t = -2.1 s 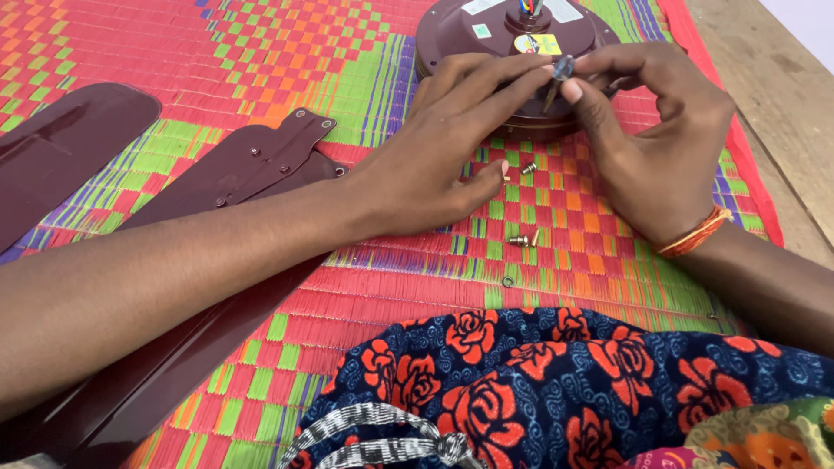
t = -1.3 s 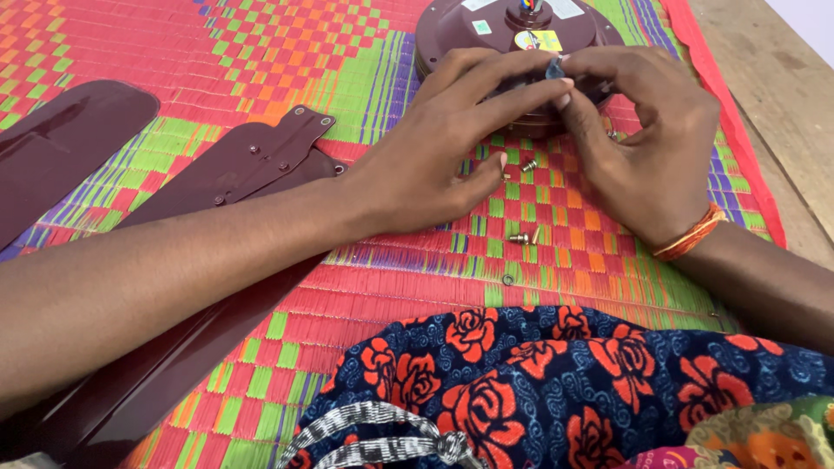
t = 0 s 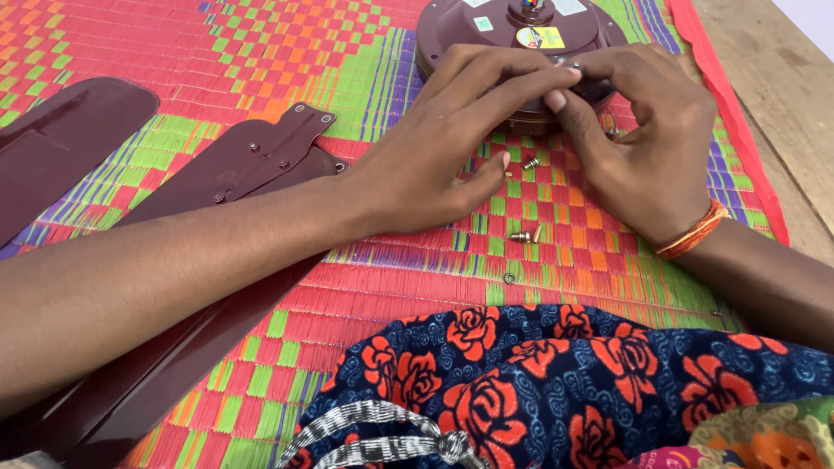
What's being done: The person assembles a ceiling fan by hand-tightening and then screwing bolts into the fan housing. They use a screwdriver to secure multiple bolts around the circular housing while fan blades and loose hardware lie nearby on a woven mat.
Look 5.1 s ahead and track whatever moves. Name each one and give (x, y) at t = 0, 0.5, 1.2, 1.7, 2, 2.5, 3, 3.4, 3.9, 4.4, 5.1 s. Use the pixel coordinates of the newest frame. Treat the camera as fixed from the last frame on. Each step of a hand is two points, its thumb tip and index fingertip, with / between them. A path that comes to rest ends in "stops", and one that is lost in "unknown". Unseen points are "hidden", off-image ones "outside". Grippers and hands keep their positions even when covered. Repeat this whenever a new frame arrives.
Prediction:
small screwdriver with clear blue handle: (568, 70) (584, 70) (588, 70) (597, 63) (593, 64) (577, 64) (599, 53) (623, 128) (621, 131) (618, 136) (618, 141)
left hand: (493, 156)/(556, 81) (496, 157)/(548, 76) (473, 136)/(519, 71) (484, 129)/(475, 23) (478, 130)/(480, 30) (479, 141)/(500, 41) (486, 152)/(518, 82) (490, 153)/(520, 82) (487, 157)/(534, 83) stops
right hand: (565, 98)/(578, 81) (581, 89)/(579, 73) (593, 81)/(613, 46) (607, 76)/(622, 46) (608, 76)/(615, 47) (594, 81)/(599, 66) (613, 71)/(604, 49) (629, 137)/(630, 118) (638, 156)/(640, 131) (624, 156)/(635, 137) (620, 153)/(632, 142)

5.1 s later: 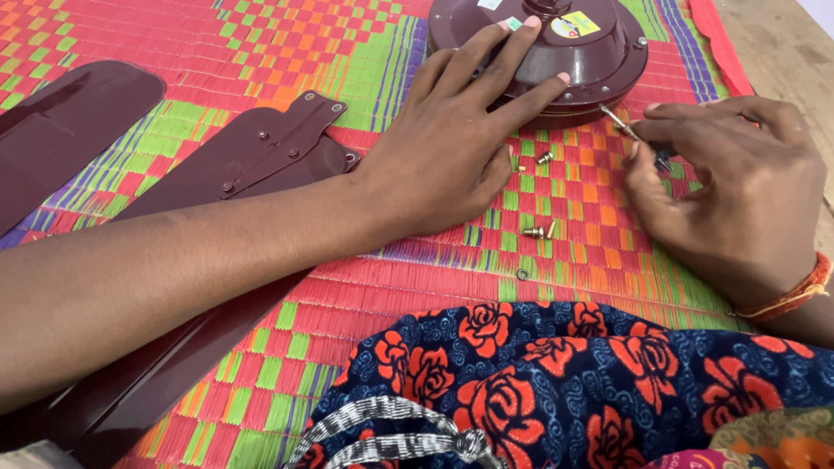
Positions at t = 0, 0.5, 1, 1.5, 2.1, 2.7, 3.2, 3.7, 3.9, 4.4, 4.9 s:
right hand: (636, 149)/(649, 137) (634, 143)/(638, 132) (636, 136)/(637, 124) (620, 150)/(628, 132) (640, 132)/(644, 127) (604, 163)/(626, 126) (639, 185)/(617, 175) (630, 186)/(644, 157) (642, 180)/(654, 155) (606, 184)/(633, 155) (655, 141)/(662, 113)

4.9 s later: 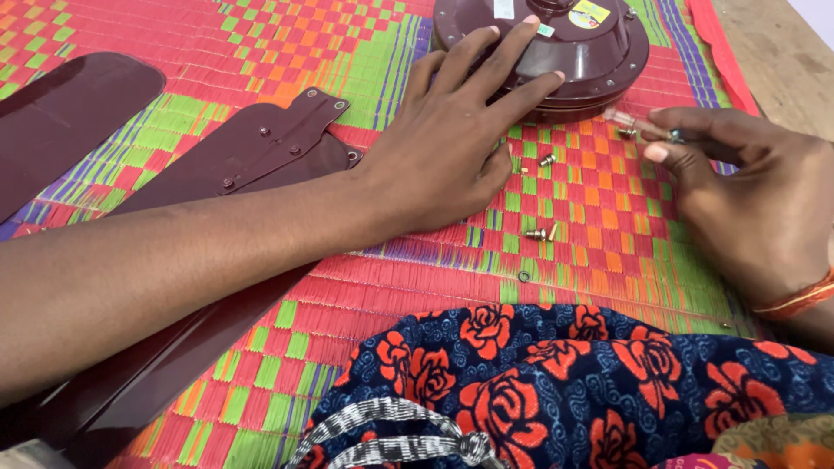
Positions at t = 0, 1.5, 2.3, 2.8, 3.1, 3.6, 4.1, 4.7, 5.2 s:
small screwdriver with clear blue handle: (645, 126) (635, 133) (634, 124) (608, 141) (621, 136) (640, 118) (660, 99) (636, 109) (629, 116)
left hand: (499, 150)/(550, 71) (495, 150)/(545, 62) (499, 148)/(546, 62) (499, 145)/(551, 68) (502, 148)/(545, 74) (489, 156)/(552, 86) (551, 127)/(610, 68) (572, 119)/(593, 62) (557, 63)/outside
right hand: (660, 146)/(668, 118) (625, 158)/(642, 135) (633, 148)/(643, 123) (598, 191)/(612, 153) (612, 165)/(625, 126) (645, 123)/(652, 113) (665, 100)/(666, 91) (645, 114)/(641, 101) (632, 125)/(637, 111)

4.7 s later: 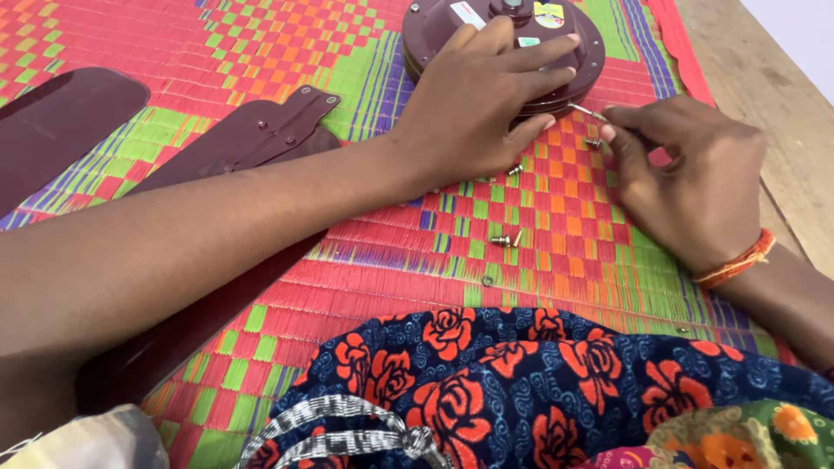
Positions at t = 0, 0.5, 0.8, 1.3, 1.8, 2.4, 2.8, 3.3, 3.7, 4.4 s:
small screwdriver with clear blue handle: (606, 120) (601, 126) (610, 113) (628, 92) (622, 96) (612, 99) (620, 89) (616, 90) (602, 97) (622, 88)
left hand: (547, 130)/(566, 74) (532, 75)/outside (537, 72)/outside (530, 80)/outside (536, 85)/outside (535, 84)/outside (535, 81)/outside (534, 80)/outside (532, 81)/outside (535, 78)/(544, 2)
right hand: (615, 125)/(611, 112) (604, 135)/(609, 122) (608, 110)/(611, 118) (630, 97)/(636, 91) (624, 103)/(631, 94) (616, 107)/(625, 113) (631, 96)/(627, 92) (628, 95)/(625, 93) (606, 115)/(609, 104) (637, 106)/(635, 88)

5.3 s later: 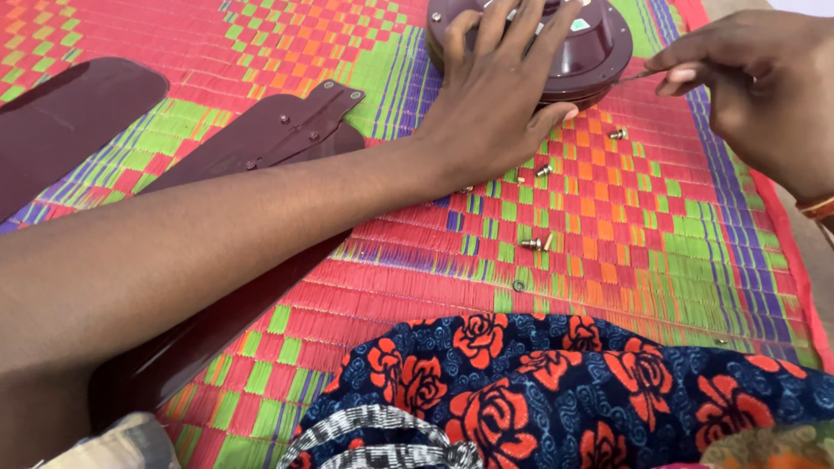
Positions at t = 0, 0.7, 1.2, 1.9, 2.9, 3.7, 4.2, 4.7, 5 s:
small screwdriver with clear blue handle: (654, 72) (612, 115) (627, 111) (628, 100) (628, 75) (622, 94) (608, 107) (637, 92) (634, 89)
left hand: (569, 109)/outside (570, 102)/outside (565, 104)/outside (556, 112)/(559, 9) (550, 111)/(563, 17) (557, 67)/(515, 4) (513, 37)/(476, 15) (521, 52)/(485, 35) (536, 64)/(494, 30)
right hand: (695, 50)/(663, 62) (629, 131)/(631, 115) (637, 129)/(642, 105) (646, 95)/(637, 94) (672, 53)/(640, 72) (641, 99)/(628, 88) (634, 113)/(615, 112) (663, 96)/(642, 100) (655, 88)/(636, 86)

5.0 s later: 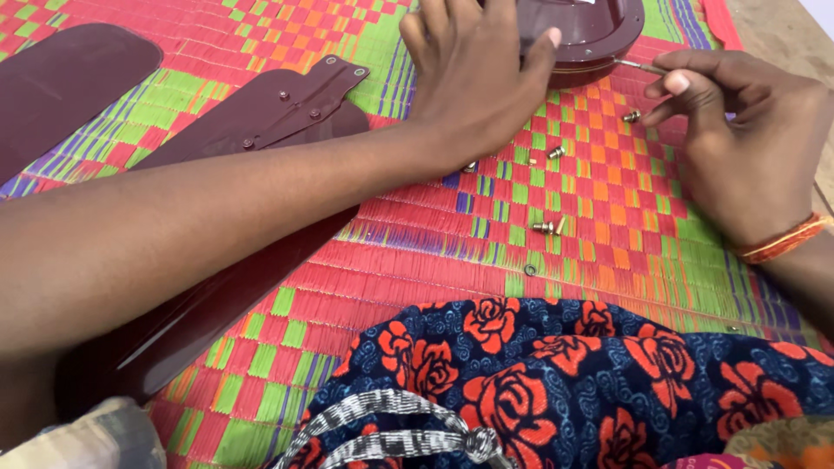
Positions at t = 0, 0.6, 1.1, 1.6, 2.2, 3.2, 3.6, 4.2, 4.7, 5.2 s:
maroon round fan motor housing: (542, 13) (541, 13) (537, 14) (537, 11) (540, 19) (541, 3) outside (571, 70) (573, 62) (571, 63)
small screwdriver with clear blue handle: (654, 69) (649, 56) (645, 66) (639, 60) (637, 53) (661, 29) (653, 14) (727, 90) (686, 144) (698, 137)
left hand: (552, 40)/(509, 2) (567, 87)/outside (565, 82)/outside (562, 86)/outside (560, 91)/outside outside outside (583, 93)/outside (598, 40)/outside (609, 79)/outside
right hand: (677, 68)/(656, 66) (695, 42)/(663, 57) (675, 72)/(661, 63) (669, 62)/(657, 67) (698, 39)/(665, 42) (658, 37)/(655, 65) (657, 20)/(621, 57) (728, 106)/(693, 136) (699, 159)/(696, 144) (708, 152)/(705, 131)

